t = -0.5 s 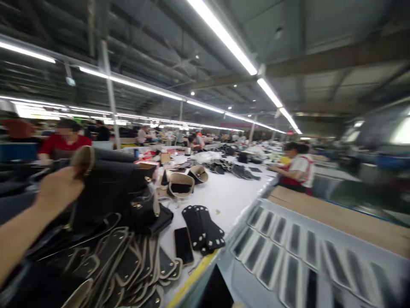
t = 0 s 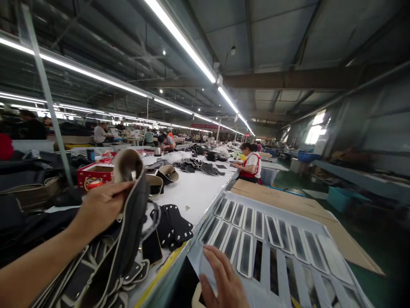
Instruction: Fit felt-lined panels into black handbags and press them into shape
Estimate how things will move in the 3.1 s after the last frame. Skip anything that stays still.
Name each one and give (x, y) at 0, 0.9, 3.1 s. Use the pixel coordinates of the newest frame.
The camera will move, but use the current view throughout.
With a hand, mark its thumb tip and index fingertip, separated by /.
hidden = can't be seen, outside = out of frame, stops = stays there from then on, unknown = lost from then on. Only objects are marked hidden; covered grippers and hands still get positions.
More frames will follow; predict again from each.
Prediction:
black handbag shell with beige lining: (125, 227) (229, 250) outside
left hand: (137, 197)/(148, 192) (215, 219)/(221, 219) (237, 282)/(241, 277)
right hand: (208, 275)/(205, 256) (234, 277)/(236, 281) outside

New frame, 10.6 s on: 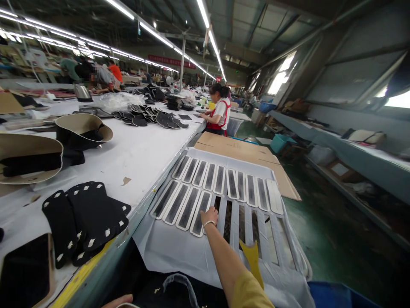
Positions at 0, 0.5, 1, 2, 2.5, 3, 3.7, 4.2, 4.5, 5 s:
black handbag shell with beige lining: hidden hidden (145, 300) (145, 300) outside outside outside outside outside outside
grey felt-lined panel with black pocket: (201, 213) (206, 211) (202, 227) outside outside outside outside outside outside outside

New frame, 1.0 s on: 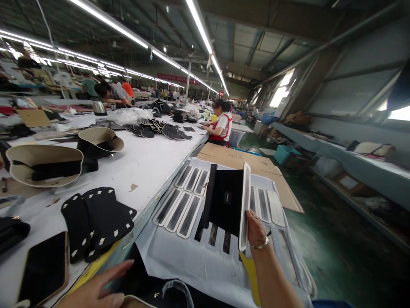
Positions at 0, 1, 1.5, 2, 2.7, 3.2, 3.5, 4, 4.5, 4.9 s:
black handbag shell with beige lining: (144, 303) (144, 303) outside outside outside outside outside outside outside outside
grey felt-lined panel with black pocket: (200, 231) outside outside outside outside outside outside outside outside outside

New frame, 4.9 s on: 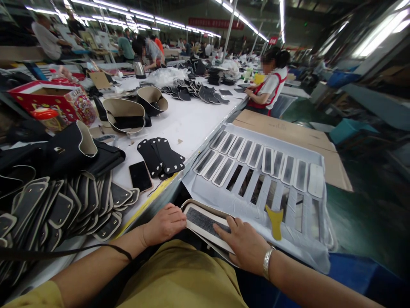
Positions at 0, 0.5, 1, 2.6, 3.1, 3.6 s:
black handbag shell with beige lining: (208, 241) (209, 241) (215, 244) (209, 235) stops
grey felt-lined panel with black pocket: (208, 226) (210, 225) (220, 231) (212, 227) (215, 227) (216, 227)
left hand: (184, 224)/(185, 227) (190, 235)/(198, 223) (194, 237)/(203, 234) (231, 259)/(228, 257) (243, 267)/(250, 267) (246, 271)/(252, 273)
right hand: (228, 252)/(214, 224) (226, 249)/(213, 222) (246, 242)/(242, 226) (252, 247)/(246, 234) unknown

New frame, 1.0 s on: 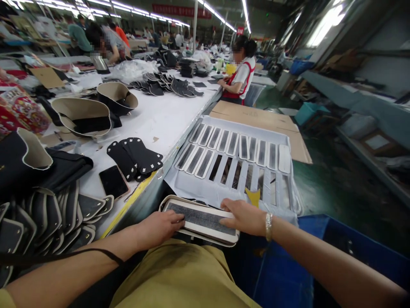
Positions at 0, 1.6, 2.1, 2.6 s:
black handbag shell with beige lining: (197, 233) (193, 225) stops
left hand: (175, 231)/(185, 226) (211, 243)/(210, 242) (223, 247)/(229, 245) (225, 249)/(231, 250)
right hand: (222, 224)/(219, 210) (230, 227)/(225, 217) unknown

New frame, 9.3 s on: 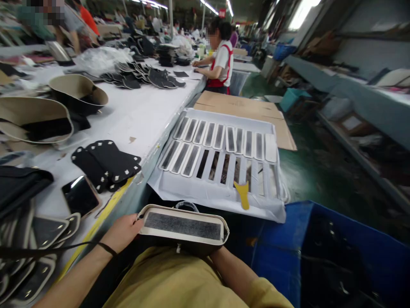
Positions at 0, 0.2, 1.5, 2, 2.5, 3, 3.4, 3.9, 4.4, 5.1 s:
black handbag shell with beige lining: (181, 239) (183, 238) (178, 231) stops
left hand: (148, 219)/(143, 230) (149, 219)/(141, 229) (211, 257)/(222, 235) (209, 251)/(215, 242) (207, 246)/(215, 241) (204, 245)/(208, 244) (202, 243)/(211, 241) (200, 244)/(211, 241) (201, 241)/(211, 240) (198, 244)/(213, 236)

